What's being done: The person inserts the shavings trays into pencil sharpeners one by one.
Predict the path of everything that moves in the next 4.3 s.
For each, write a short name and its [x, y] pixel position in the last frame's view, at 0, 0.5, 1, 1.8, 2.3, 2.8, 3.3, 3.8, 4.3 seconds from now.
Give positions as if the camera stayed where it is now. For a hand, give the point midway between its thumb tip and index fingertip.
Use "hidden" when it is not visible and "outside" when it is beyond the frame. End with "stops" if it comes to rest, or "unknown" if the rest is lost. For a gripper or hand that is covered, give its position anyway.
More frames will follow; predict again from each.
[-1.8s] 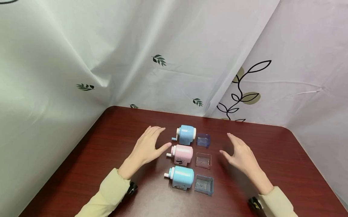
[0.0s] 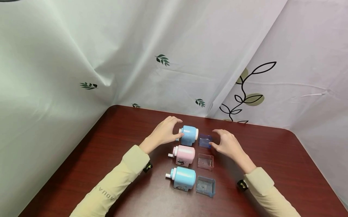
left hand: [180, 129] [183, 130] [186, 131] [189, 133] stops
right hand: [210, 138] [208, 139] [207, 141] [206, 143] [205, 143] [205, 143] [205, 143] [201, 143] [199, 143]

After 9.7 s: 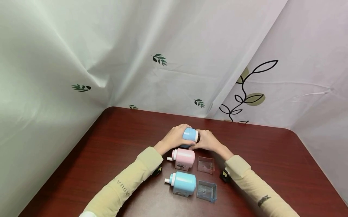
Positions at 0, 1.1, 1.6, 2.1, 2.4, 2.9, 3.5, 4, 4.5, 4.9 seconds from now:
left hand: [191, 136] [191, 132] [188, 130] [184, 130] [185, 134] [187, 140] [188, 150] [189, 157] [189, 158] [188, 159]
right hand: [188, 144] [191, 141] [196, 140] [201, 139] [202, 141] [204, 144] [205, 151] [205, 159] [206, 164] [206, 166]

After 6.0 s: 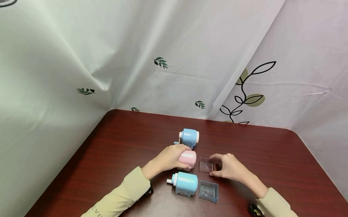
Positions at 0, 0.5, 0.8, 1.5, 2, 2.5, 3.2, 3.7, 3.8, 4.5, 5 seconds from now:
clear pinkish shavings tray: [207, 165] [207, 165] [206, 165] [200, 165] [198, 165] [196, 166] [196, 166] [194, 167] stops
right hand: [208, 169] [209, 168] [207, 167] [201, 167] [198, 167] [195, 167] [194, 167] [193, 167] stops

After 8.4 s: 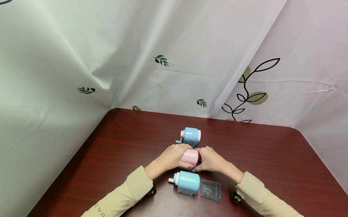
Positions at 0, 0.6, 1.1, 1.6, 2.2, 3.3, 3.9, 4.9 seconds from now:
left hand: [190, 160] [190, 160] [190, 160] [191, 159] [190, 156] [194, 180] [194, 187] [192, 188]
right hand: [191, 166] [190, 166] [191, 166] [194, 163] [199, 163] [206, 176] [207, 185] [210, 195]

